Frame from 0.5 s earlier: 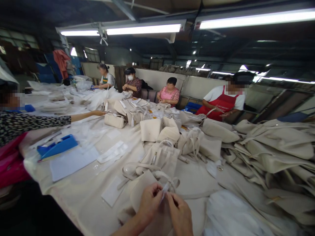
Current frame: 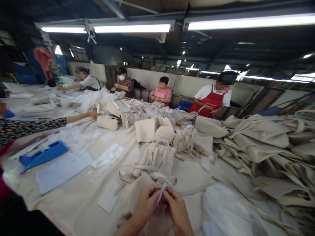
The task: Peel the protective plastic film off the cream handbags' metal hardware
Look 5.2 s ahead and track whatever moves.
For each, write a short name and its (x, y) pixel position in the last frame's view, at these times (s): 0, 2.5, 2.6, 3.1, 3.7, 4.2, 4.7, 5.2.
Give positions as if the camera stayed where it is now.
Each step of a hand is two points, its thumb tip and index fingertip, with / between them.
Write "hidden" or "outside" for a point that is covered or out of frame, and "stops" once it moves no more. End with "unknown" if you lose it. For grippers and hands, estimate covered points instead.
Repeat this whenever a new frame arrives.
cream handbag: (143, 197) (154, 201) (153, 199) (150, 197) stops
long translucent film strip: (160, 195) (167, 187) (169, 191) (165, 190) (163, 201) (166, 196) (165, 195) (166, 192)
left hand: (163, 192)/(165, 193) (168, 188)/(166, 196) (167, 190)/(167, 197) (166, 192)/(169, 190) (169, 189)/(162, 191) (169, 190)/(162, 192) (165, 194)/(168, 194) (165, 197)/(170, 197)

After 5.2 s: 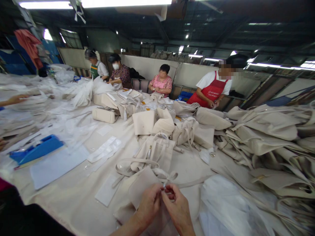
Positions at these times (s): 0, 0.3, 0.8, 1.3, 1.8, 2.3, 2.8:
cream handbag: (145, 197) (145, 197) (145, 196) (147, 197) (151, 202) (135, 192) (149, 207)
long translucent film strip: (163, 189) (164, 189) (159, 204) (159, 205) (149, 204) (153, 152) (155, 175)
left hand: (162, 194)/(167, 194) (163, 192)/(163, 193) (167, 193)/(160, 191) (162, 204)/(160, 195) (135, 195)/(135, 203) (83, 169)/(93, 169) (145, 195)/(142, 194)
right hand: (163, 191)/(164, 190) (166, 189)/(166, 194) (162, 188)/(162, 190) (170, 184)/(168, 187) (156, 158)/(146, 166) (231, 142)/(175, 120) (189, 176)/(171, 166)

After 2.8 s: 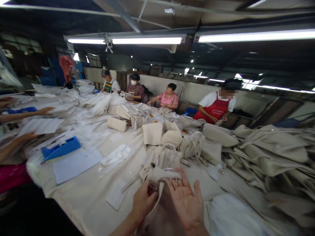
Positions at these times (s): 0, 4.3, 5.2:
cream handbag: (161, 203) (173, 195) (166, 191)
left hand: (156, 195)/(154, 194) (160, 187)/(160, 195) (152, 194)/(151, 197)
right hand: (197, 176)/(181, 167) (152, 186)/(150, 185) (155, 190)/(156, 191)

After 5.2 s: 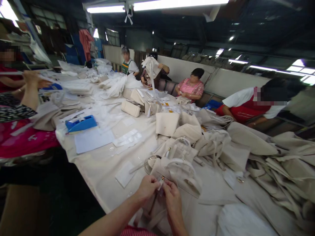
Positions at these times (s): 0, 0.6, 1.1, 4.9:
right hand: (163, 182)/(163, 183) (164, 185)/(164, 184) (159, 184)/(158, 185) (153, 191)/(155, 201)

